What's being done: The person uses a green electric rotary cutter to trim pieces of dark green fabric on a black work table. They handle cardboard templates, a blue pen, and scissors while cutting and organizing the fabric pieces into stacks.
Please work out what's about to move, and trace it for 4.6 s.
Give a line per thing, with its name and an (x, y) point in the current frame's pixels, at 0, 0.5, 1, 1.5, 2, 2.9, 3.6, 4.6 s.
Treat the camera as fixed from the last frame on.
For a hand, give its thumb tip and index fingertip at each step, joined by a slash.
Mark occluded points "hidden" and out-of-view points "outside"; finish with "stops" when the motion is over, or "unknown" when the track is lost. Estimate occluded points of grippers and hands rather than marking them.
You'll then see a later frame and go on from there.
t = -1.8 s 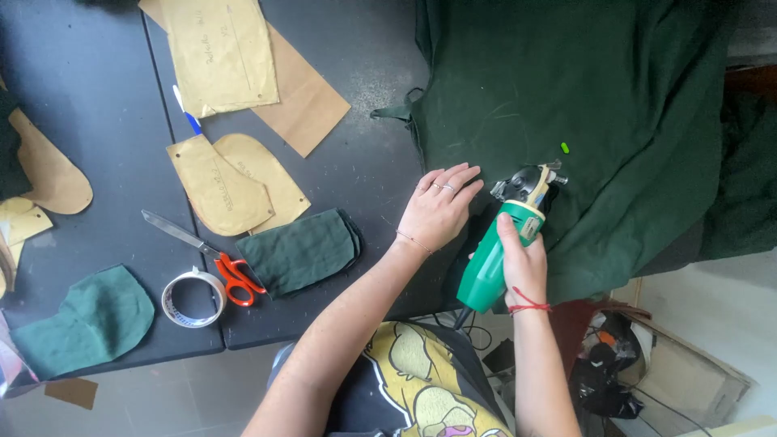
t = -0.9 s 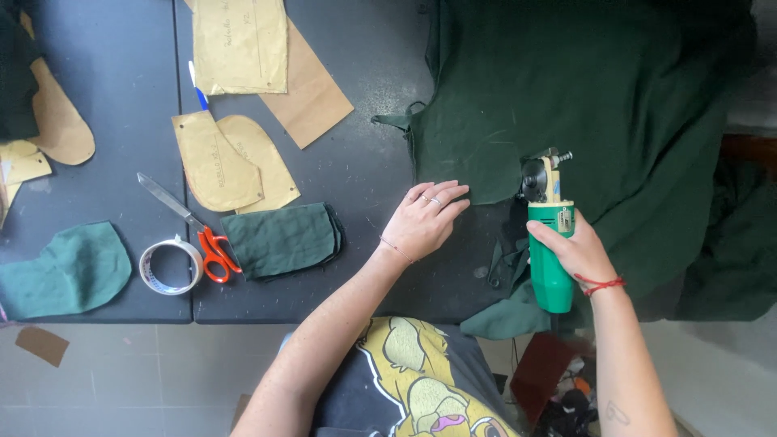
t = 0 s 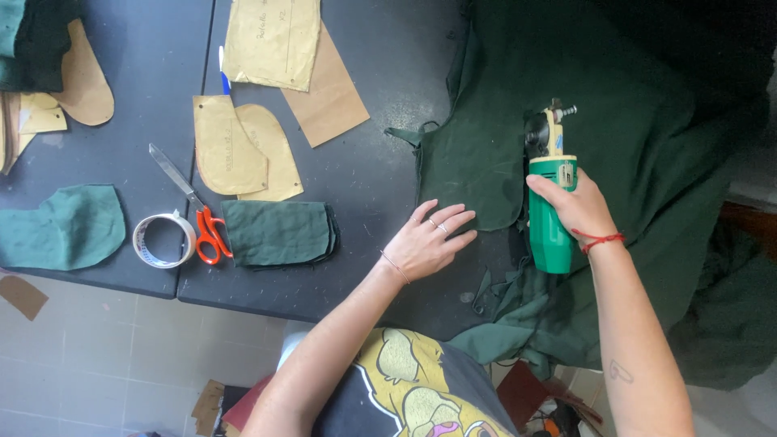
green electric rotary cutter: (551, 194) (599, 155) (577, 131) (540, 118) (516, 115) (489, 120) (451, 134) (522, 259)
left hand: (456, 242)/(474, 235) (464, 246)/(471, 234) (462, 247)/(470, 234) (457, 245)/(464, 240) (435, 246)/(442, 247) (372, 249)/(379, 245) (372, 263)/(382, 260) (385, 285)/(395, 281)
right hand: (515, 181)/(543, 182) (597, 180)/(588, 143) (579, 164)/(566, 123) (541, 152)/(528, 107) (525, 150)/(508, 101) (504, 152)/(483, 108) (472, 165)/(455, 130) (513, 296)/(528, 264)

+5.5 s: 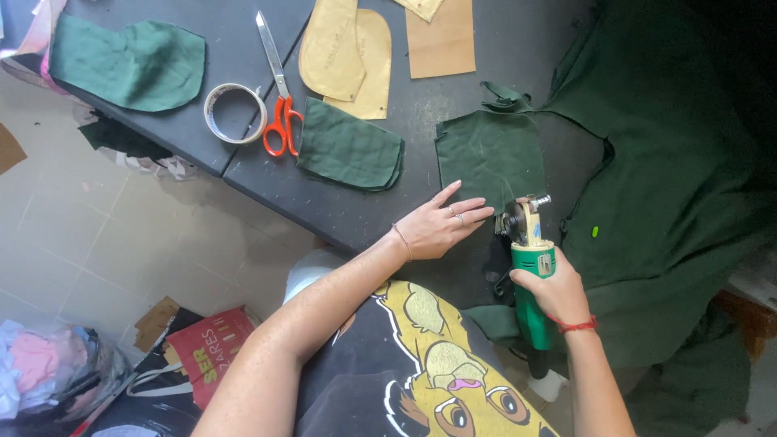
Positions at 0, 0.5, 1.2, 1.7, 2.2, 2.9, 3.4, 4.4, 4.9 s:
green electric rotary cutter: (532, 261) (534, 245) (557, 216) (546, 195) (518, 186) (532, 180) (515, 155) (482, 143) (541, 216)
curved dark green fabric piece: (464, 158) (464, 160) (465, 164) (464, 162) (460, 161) (444, 181) (443, 184) (442, 191) (366, 148)
left hand: (460, 228)/(483, 221) (458, 230)/(482, 222) (461, 231)/(480, 226) (463, 230)/(480, 224) (461, 227)/(479, 222) (425, 218)/(441, 226) (418, 218)/(432, 232) (425, 221)/(429, 229) (347, 165)/(379, 178)
right hand: (506, 271)/(530, 257) (509, 253)/(533, 235) (544, 238)/(553, 205) (540, 223)/(546, 186) (495, 209)/(520, 184) (526, 209)/(529, 173) (518, 185)/(516, 149) (478, 178)/(484, 134) (508, 242)/(541, 203)

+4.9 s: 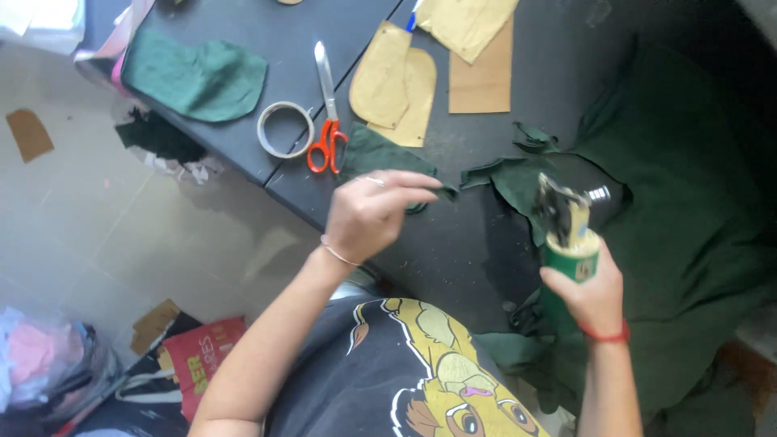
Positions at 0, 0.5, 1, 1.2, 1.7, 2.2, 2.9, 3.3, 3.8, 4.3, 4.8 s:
green electric rotary cutter: (569, 252) (576, 337) (588, 307) (593, 293) (591, 271) (587, 248) (568, 224) (561, 252) (544, 243) (537, 218) (530, 307)
curved dark green fabric piece: (407, 174) (383, 155) stops
curved dark green fabric piece: (524, 182) (524, 182) (555, 198) (551, 194) (551, 188) (547, 183) (556, 181) (557, 181) (557, 181) (557, 181) (565, 199)
thin green fabric offcut strip: (476, 176) (476, 176) (476, 176) (476, 176) (476, 176) (476, 176) (476, 176) (496, 205) (495, 206) (491, 206) (476, 178)
left hand: (405, 189)/(434, 204) (516, 265)/(530, 256) (528, 266)/(549, 252) (527, 264)/(551, 249) (525, 261)/(551, 247) (523, 263)/(545, 249) (522, 263)/(541, 252) (498, 258)/(505, 257) (490, 261)/(495, 264) (479, 269)/(486, 271) (465, 174)/(468, 170)
right hand: (536, 274)/(569, 240) (553, 340)/(569, 332) (568, 319)/(587, 304) (573, 309)/(591, 287) (571, 291)/(589, 265) (570, 273)/(584, 241) (556, 253)/(567, 218) (543, 271)/(562, 248) (521, 259)/(546, 243) (511, 234)/(537, 219) (510, 320)/(527, 302)

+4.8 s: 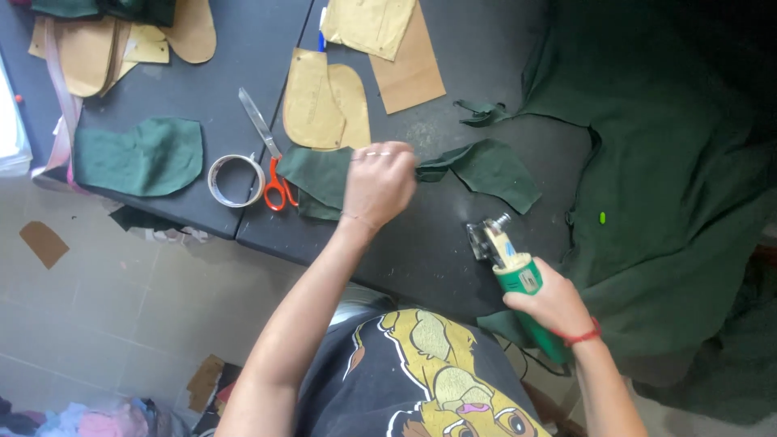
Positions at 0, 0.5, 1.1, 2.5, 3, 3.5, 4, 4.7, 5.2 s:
green electric rotary cutter: (520, 279) (513, 308) (483, 284) (450, 255) (541, 292) (571, 231) (571, 236) (554, 161) (529, 186)
curved dark green fabric piece: (498, 171) (479, 199) (471, 199) (470, 204) (470, 204) (488, 205) (334, 176) stops
thin green fabric offcut strip: (435, 165) (430, 242) (434, 258) (395, 257) hidden hidden hidden hidden hidden
twisted green fabric scrap: (483, 114) (483, 114) (483, 114) (483, 114) (483, 114) (483, 114) (483, 114) (497, 117) (323, 225)
left hand: (410, 169)/(411, 165) (439, 237)/(422, 230) (425, 246)/(430, 239) (368, 255)/(377, 249) (199, 234)/(197, 218) (473, 213)/(459, 209) (362, 173)/(363, 143) (488, 131)/(485, 118) (336, 226)/(321, 243)
right hand: (502, 298)/(517, 274) (494, 327)/(511, 308) (460, 302)/(482, 280) (424, 268)/(453, 250) (509, 292)/(542, 292) (539, 231)/(592, 236) (540, 237)/(591, 233) (528, 159)/(559, 156) (509, 189)/(529, 168)

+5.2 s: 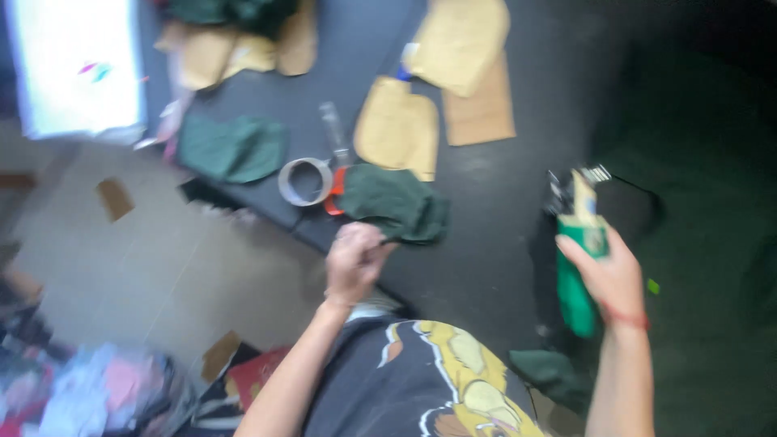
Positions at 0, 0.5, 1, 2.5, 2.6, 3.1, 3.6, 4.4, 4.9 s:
green electric rotary cutter: (582, 243) (587, 294) (698, 356) (663, 357) stops
rectangular stack of green fabric pieces: hidden hidden hidden outside outside outside (354, 15) (348, 39) (348, 39)
large yellow paper template: (459, 41) (459, 41) (459, 41) (459, 41) (459, 41) (459, 41) (472, 37) (516, 94) (504, 89)
left hand: (390, 244)/(374, 256) (185, 216)/(183, 205) (391, 221)/(403, 241) outside outside outside (330, 27)/outside (404, 107)/(419, 95) (417, 105)/(429, 87)
right hand: (561, 242)/(583, 225) (561, 292)/(580, 295) (664, 356)/(726, 372) (414, 180)/(438, 175) (405, 181)/(434, 175) (458, 89)/(484, 90) (474, 57)/(497, 67) (508, 117)/(554, 95) (498, 113)/(529, 91)

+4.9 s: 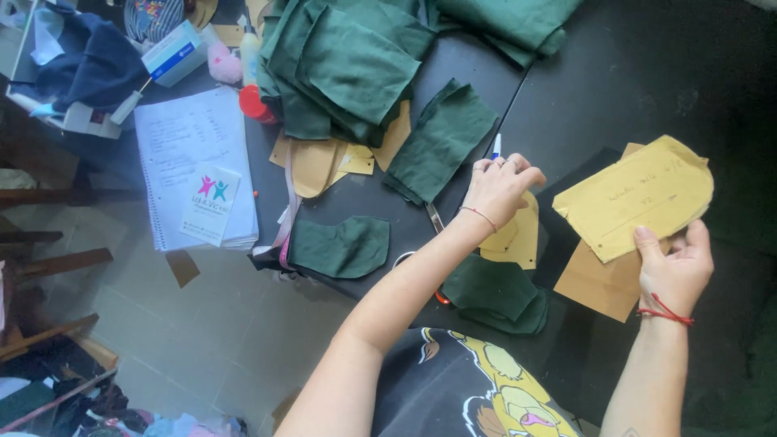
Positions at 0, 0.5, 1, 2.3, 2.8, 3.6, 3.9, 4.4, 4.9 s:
green electric rotary cutter: outside outside outside outside outside outside outside (712, 397) (598, 298)
large yellow paper template: (635, 198) (628, 201) (606, 176) (498, 200) (236, 201) (237, 212) stops
brown rectangular cardboard template: (611, 265) (611, 265) (611, 265) (611, 265) (596, 216) (579, 176) stops
small notched yellow template: (500, 235) (500, 235) (500, 235) (492, 210) (239, 214) hidden hidden hidden hidden
small rounded yellow template: (523, 233) (523, 233) (521, 225) (503, 210) (249, 219) hidden hidden hidden hidden
left hand: (521, 200)/(534, 185) (521, 281)/(525, 274) (510, 271)/(516, 269) (469, 218)/(453, 192) (225, 217)/(170, 207) (531, 275)/(562, 269) (602, 318)/(628, 316) (632, 355)/(652, 351) (693, 354)/(710, 351)
right hand: (638, 225)/(670, 204) (627, 228)/(655, 212) (611, 209)/(626, 199) (516, 236)/(553, 193) (578, 272)/(624, 265) (661, 282)/(686, 267) outside (745, 426)/outside (619, 327)/(658, 305)

